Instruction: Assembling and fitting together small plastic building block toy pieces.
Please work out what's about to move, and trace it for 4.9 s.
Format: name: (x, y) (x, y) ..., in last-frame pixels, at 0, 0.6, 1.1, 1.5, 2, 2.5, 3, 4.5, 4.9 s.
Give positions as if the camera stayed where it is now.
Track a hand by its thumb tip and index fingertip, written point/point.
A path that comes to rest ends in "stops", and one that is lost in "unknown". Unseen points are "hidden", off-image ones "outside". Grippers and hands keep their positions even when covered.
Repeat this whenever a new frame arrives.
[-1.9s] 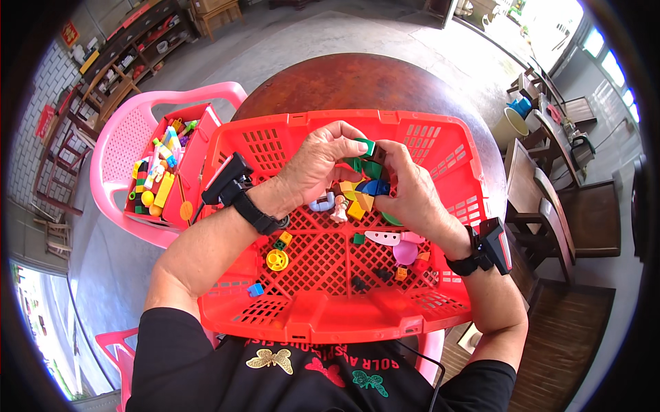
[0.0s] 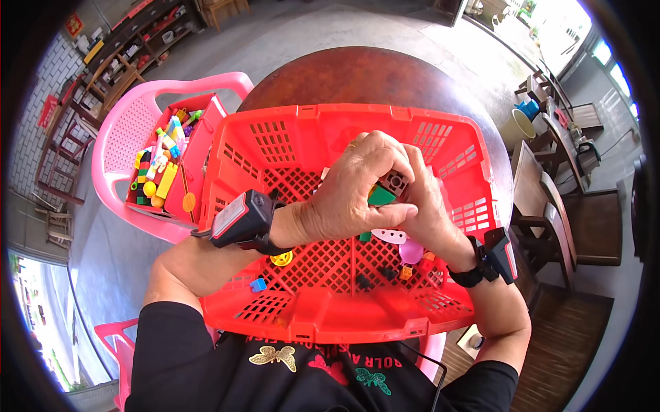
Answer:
multicolored block assembly: (386, 188) (384, 167) (367, 172) (362, 153) (366, 157) (315, 222) (358, 241) stops
black building block: (363, 281) (363, 281) (363, 281) (363, 281) (360, 274) (357, 264) (398, 163) (394, 153) (393, 153)
left hand: (407, 214)/(405, 175) (403, 159)/(394, 149) (381, 116)/(384, 133) (358, 96)/(375, 115) (372, 126)/(378, 126) (338, 224)/(337, 210) (391, 161)/(398, 165) (391, 158)/(395, 140) (392, 160)/(397, 142)
right hand: (377, 198)/(391, 153) (384, 181)/(397, 137) (392, 274)/(389, 267) (372, 263)/(366, 261) (363, 281)/(353, 277) (371, 267)/(358, 258) (400, 175)/(401, 160) (398, 168)/(398, 154) (394, 170)/(399, 148)

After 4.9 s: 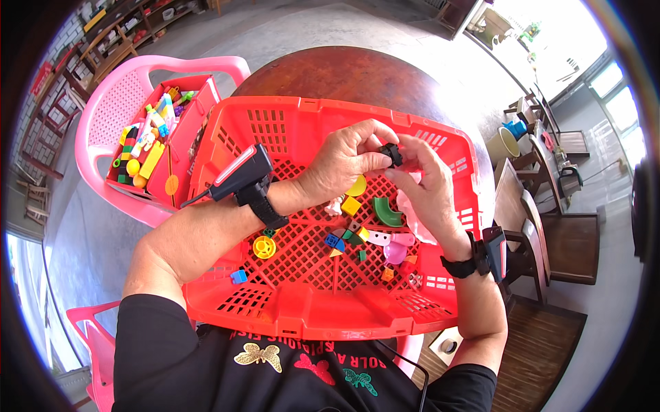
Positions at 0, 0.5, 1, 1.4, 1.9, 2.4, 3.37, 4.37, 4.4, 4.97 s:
black building block: (391, 154) (394, 161) (389, 169) (392, 173) (396, 180) (383, 191) (392, 184) (383, 166) (383, 167) (393, 158)
left hand: (389, 161)/(395, 144) (387, 168)/(388, 143) (385, 177)/(384, 156) (380, 182)/(389, 160) (305, 183)/(313, 175) (279, 186)/(277, 174) (291, 172)/(298, 166) (375, 176)/(378, 159) (374, 177)/(377, 160) (389, 165)/(391, 142)
right hand: (389, 171)/(396, 150) (396, 173)/(400, 152) (390, 183)/(397, 163) (389, 179)/(385, 157) (402, 185)/(395, 174) (387, 192)/(381, 186) (388, 187)/(387, 171) (388, 177)/(391, 158) (387, 177)/(391, 158) (392, 178)/(398, 144)

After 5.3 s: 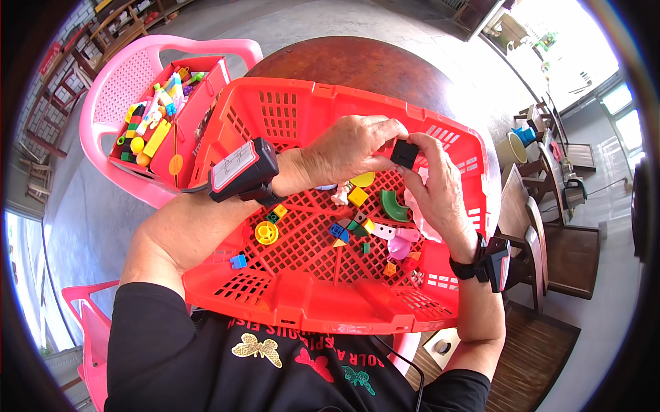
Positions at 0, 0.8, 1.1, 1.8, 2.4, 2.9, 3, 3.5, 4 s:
multicolored block assembly: (350, 230) (350, 230) (350, 230) (350, 230) (350, 230) (337, 227) (338, 226) (366, 173) (369, 130)
black building block: (404, 153) (389, 154) (361, 162) (334, 182) (327, 181) (321, 180) (323, 183) (300, 193) (300, 193)
green curved piece: (393, 207) (393, 207) (393, 207) (398, 182) stops
pink and white toy knife: (392, 233) (392, 233) (392, 233) (392, 233) (381, 213) (384, 213) stops
left hand: (394, 164)/(405, 135) (377, 158)/(381, 136) (349, 158)/(354, 141) (321, 168)/(331, 161) (320, 173)/(327, 163) (307, 169)/(316, 164) (307, 173)/(320, 167) (372, 178)/(377, 165) (393, 121)/(387, 114)
right hand: (406, 172)/(414, 138) (403, 174)/(413, 137) (405, 209)/(401, 188) (401, 232)/(402, 220) (397, 217)/(393, 201) (363, 226)/(349, 214) (363, 226)/(353, 216) (383, 185)/(392, 167) (370, 245)/(370, 232)

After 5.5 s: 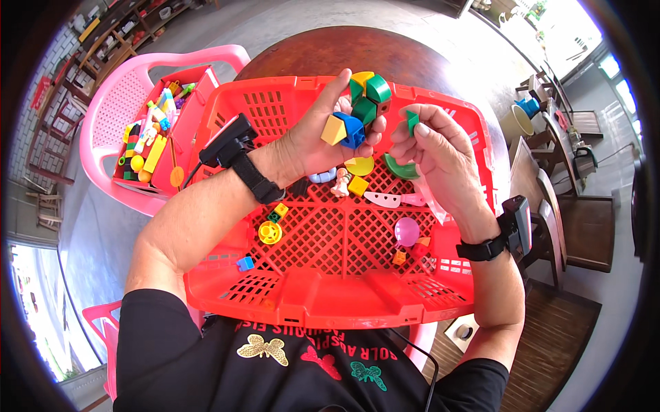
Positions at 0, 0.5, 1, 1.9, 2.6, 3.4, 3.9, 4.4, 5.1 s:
multicolored block assembly: (359, 107) (366, 106) (365, 97) (375, 90) (383, 99) (380, 93) (381, 106) (386, 112) (384, 124)
small green block: (411, 123) (406, 128) (414, 134) (406, 135) (403, 130) (399, 140) (413, 127) (408, 131) (405, 135)
left hand: (343, 71)/(380, 108) (363, 89)/(376, 97) (359, 95)/(384, 96) (369, 96)/(383, 82) (379, 109)/(393, 96) (374, 104)/(386, 89) (374, 109)/(391, 106) (384, 128)/(394, 98) (382, 143)/(395, 102)
right hand: (420, 126)/(404, 111) (416, 128)/(397, 116) (429, 138)/(410, 121) (412, 142)/(411, 134) (415, 130)/(411, 123) (407, 136)/(406, 131) (422, 129)/(423, 118) (415, 133)/(416, 122) (412, 134)/(416, 128)

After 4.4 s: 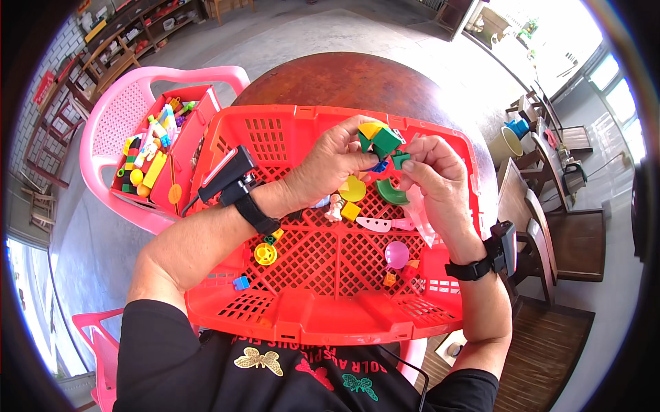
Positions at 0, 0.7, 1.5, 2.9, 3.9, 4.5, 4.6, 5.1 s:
multicolored block assembly: (379, 142) (378, 153) (375, 158) (384, 183) (381, 159) (384, 164) stops
left hand: (377, 157)/(388, 130) (375, 171)/(388, 133) (391, 190)/(390, 154) (388, 195)/(397, 162) (385, 178)/(395, 141) (391, 184)/(401, 145) (391, 184)/(401, 145) (387, 145)/(383, 128)
right hand: (406, 163)/(408, 152) (403, 164)/(407, 158) (398, 182)/(408, 164) (383, 211)/(413, 186) (402, 171)/(409, 162) (406, 175)/(412, 167) (405, 177)/(412, 168) (401, 172)/(414, 166)

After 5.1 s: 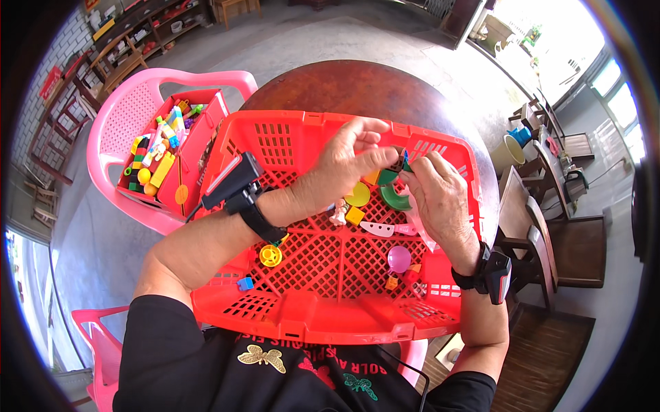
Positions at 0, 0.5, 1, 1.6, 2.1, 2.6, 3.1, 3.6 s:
multicolored block assembly: (388, 172) (381, 175) (391, 156) (399, 152) (377, 153) (375, 153) (366, 146) (366, 147)
small green block: (406, 168) (392, 176) (398, 178) (402, 183) (393, 163) (389, 169) hidden hidden
left hand: (391, 152)/(388, 136) (381, 152)/(396, 158) (384, 163)/(396, 139) (399, 187)/(414, 138) (369, 142)/(382, 131) (374, 150)/(384, 132) (371, 136)/(383, 134) (376, 145)/(374, 135)
right hand: (404, 178)/(417, 172) (401, 191)/(406, 188) (396, 185)/(409, 187) (410, 172)/(401, 187) (416, 155)/(395, 178) (399, 171)/(398, 179) (405, 214)/(402, 203) (367, 236)/(350, 219)

